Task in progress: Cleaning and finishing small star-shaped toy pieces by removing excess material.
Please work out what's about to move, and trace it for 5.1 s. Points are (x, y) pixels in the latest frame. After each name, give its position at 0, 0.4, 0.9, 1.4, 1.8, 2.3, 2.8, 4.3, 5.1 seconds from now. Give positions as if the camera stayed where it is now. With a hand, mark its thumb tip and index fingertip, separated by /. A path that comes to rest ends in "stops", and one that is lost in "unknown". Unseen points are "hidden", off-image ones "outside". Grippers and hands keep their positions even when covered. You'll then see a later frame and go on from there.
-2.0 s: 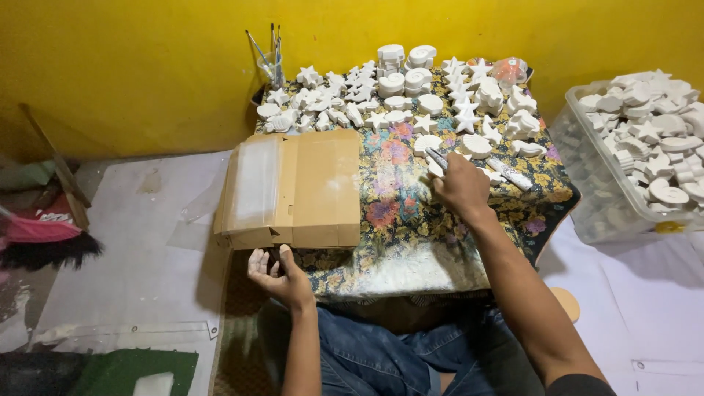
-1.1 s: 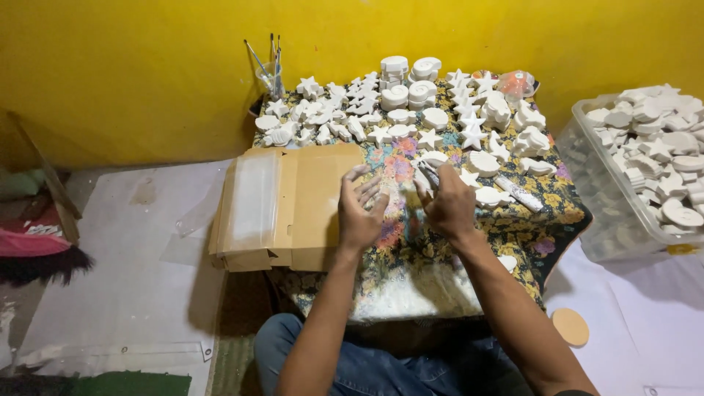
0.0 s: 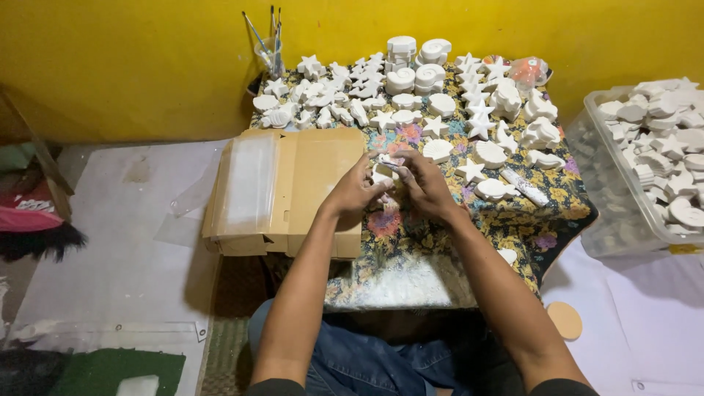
slim dusty craft knife: (394, 162) (394, 174) (395, 174) (394, 177) (398, 174) (395, 185) (391, 186) (383, 181) (390, 191)
left hand: (390, 184)/(385, 150) (389, 195)/(381, 154) (390, 197)/(385, 152) (392, 198)/(387, 155) (395, 203)/(389, 156) (395, 204)/(390, 156) (395, 208)/(392, 157) (385, 206)/(374, 163) (386, 199)/(370, 160)
right hand: (400, 168)/(393, 156) (396, 182)/(386, 175) (393, 179)/(389, 171) (391, 184)/(385, 176) (398, 174)/(394, 166) (396, 188)/(391, 180) (392, 189)/(387, 180) (390, 186)/(384, 176) (395, 195)/(389, 188)

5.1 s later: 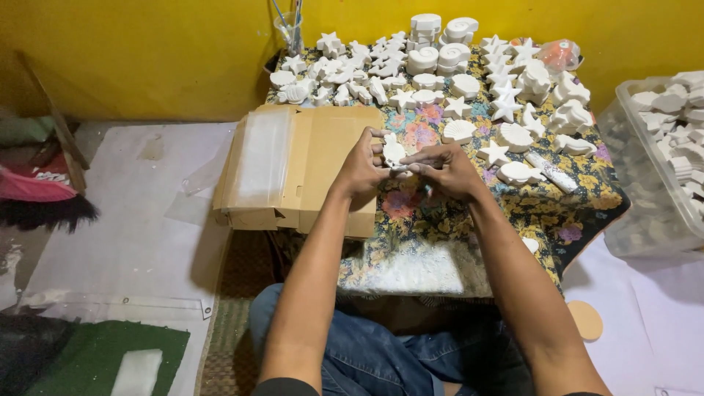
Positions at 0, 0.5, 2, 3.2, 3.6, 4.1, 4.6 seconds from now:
slim dusty craft knife: (408, 166) (413, 152) (409, 146) (412, 146) (411, 159) (408, 156) (407, 154)
left hand: (403, 175)/(389, 134) (400, 176)/(392, 131) (400, 175)/(394, 131) (406, 179)/(406, 122) (400, 178)/(398, 129) (401, 173)/(392, 128) (394, 172)/(383, 128)
right hand: (413, 171)/(407, 163) (419, 150)/(412, 140) (415, 150)/(408, 139) (419, 152)/(413, 142) (410, 163)/(405, 151) stops

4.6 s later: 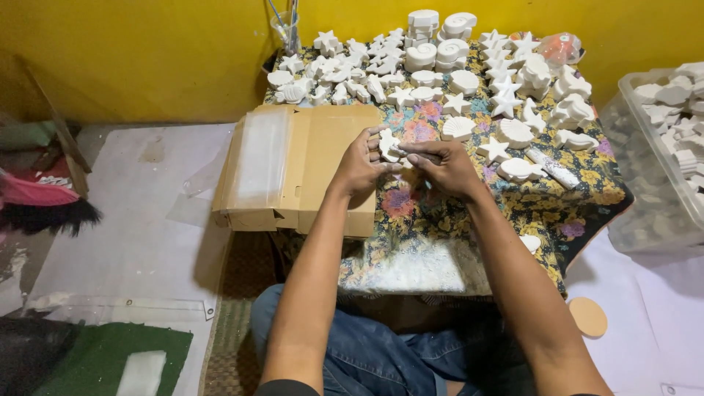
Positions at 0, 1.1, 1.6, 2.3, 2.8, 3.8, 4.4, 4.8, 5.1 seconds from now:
small white plaster figure: (389, 146) (394, 147) (394, 149) (397, 152) (398, 156) (399, 157) (402, 161) stops
left hand: (393, 171)/(382, 127) (403, 175)/(391, 124) (403, 174)/(397, 121) (401, 179)/(401, 126) (398, 180)/(403, 131) (404, 182)/(405, 127) (402, 187)/(406, 134) stops
right hand: (411, 161)/(406, 149) (410, 166)/(402, 156) (417, 155)/(410, 143) (411, 164)/(403, 155) (415, 151)/(407, 142) stops

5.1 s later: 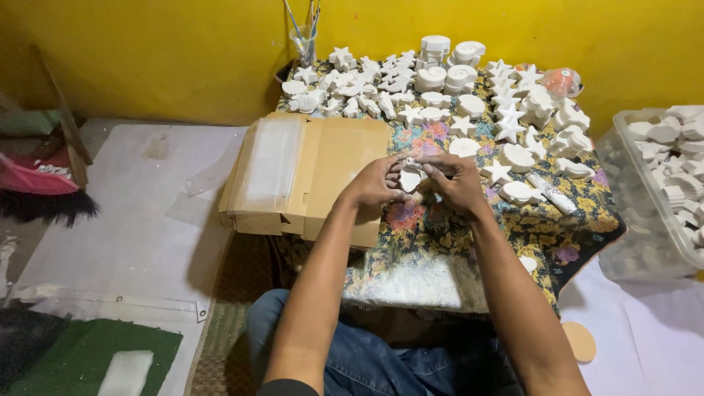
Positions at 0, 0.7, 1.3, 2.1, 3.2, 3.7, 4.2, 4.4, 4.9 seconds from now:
small white plaster figure: (409, 177) (411, 174) (414, 175) (427, 165) (424, 167) (423, 168) (424, 169) (428, 167) (432, 161)
slim dusty craft knife: (420, 165) (451, 146) (445, 151) (464, 144) (458, 146) (457, 147) (459, 146) (467, 144) (472, 143)
left hand: (408, 199)/(412, 150) (411, 198)/(418, 149) (407, 198)/(422, 152) (420, 195)/(417, 143) (415, 185)/(400, 134) (417, 188)/(401, 133) (408, 161)/(385, 130) (421, 149)/(403, 130) (431, 171)/(420, 138)
right hand: (426, 169)/(419, 158) (447, 147)/(438, 161) (420, 175)/(441, 170) (428, 163)/(448, 166) (427, 165)/(450, 165) (427, 164)/(448, 164) (429, 162)/(450, 164) (433, 161)/(453, 164) (439, 158)/(463, 163)

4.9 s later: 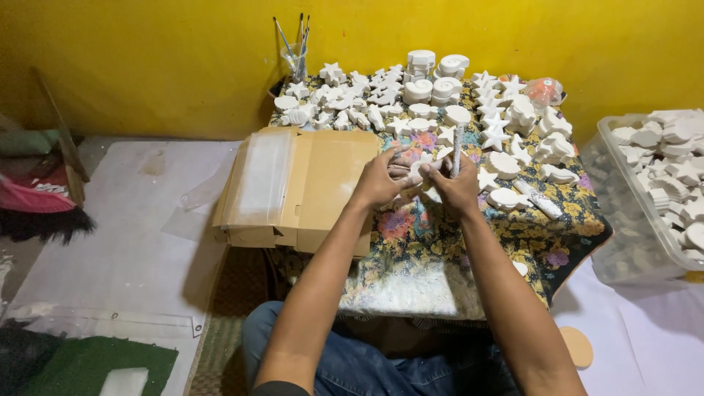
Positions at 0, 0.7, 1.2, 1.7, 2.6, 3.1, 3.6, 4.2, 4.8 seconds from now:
left hand: (417, 180)/(406, 148) (407, 185)/(413, 158) (409, 178)/(413, 160) (411, 164)/(408, 160) (409, 164)/(410, 167) (411, 166)/(407, 164) (409, 172)/(407, 164) (415, 165)/(413, 160) (412, 153)/(408, 152)

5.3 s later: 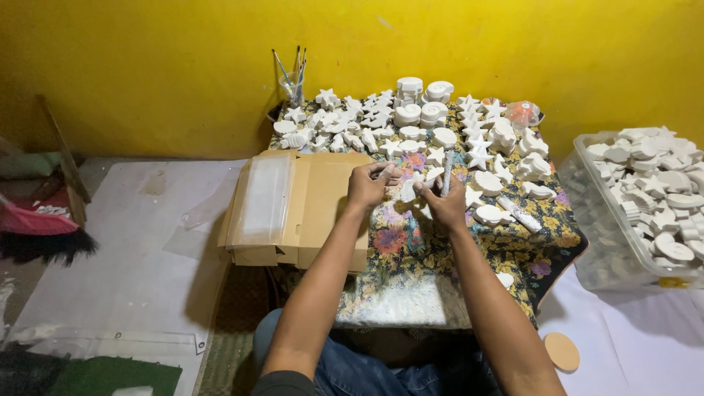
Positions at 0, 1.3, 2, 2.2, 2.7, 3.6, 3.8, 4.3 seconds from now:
small white plaster figure: (411, 188) (412, 187) (415, 185) (415, 186) (413, 187) (418, 186) (421, 186) (426, 187)
slim dusty craft knife: (448, 173) (449, 172) (448, 173) (449, 172) (449, 172) (452, 174) (454, 175) (467, 167)
left hand: (392, 167)/(392, 165) (393, 185)/(397, 169) (416, 184)/(411, 181) (408, 182)/(407, 179) (402, 174)/(400, 175) (396, 183)/(389, 168) (407, 175)/(402, 174) (424, 183)/(413, 175)
right hand: (416, 185)/(437, 189) (419, 184)/(441, 188) (419, 181)/(441, 186) (418, 180)/(439, 186) (423, 180)/(443, 186) (432, 181)/(451, 185) (424, 181)/(444, 185) (438, 175)/(453, 183)

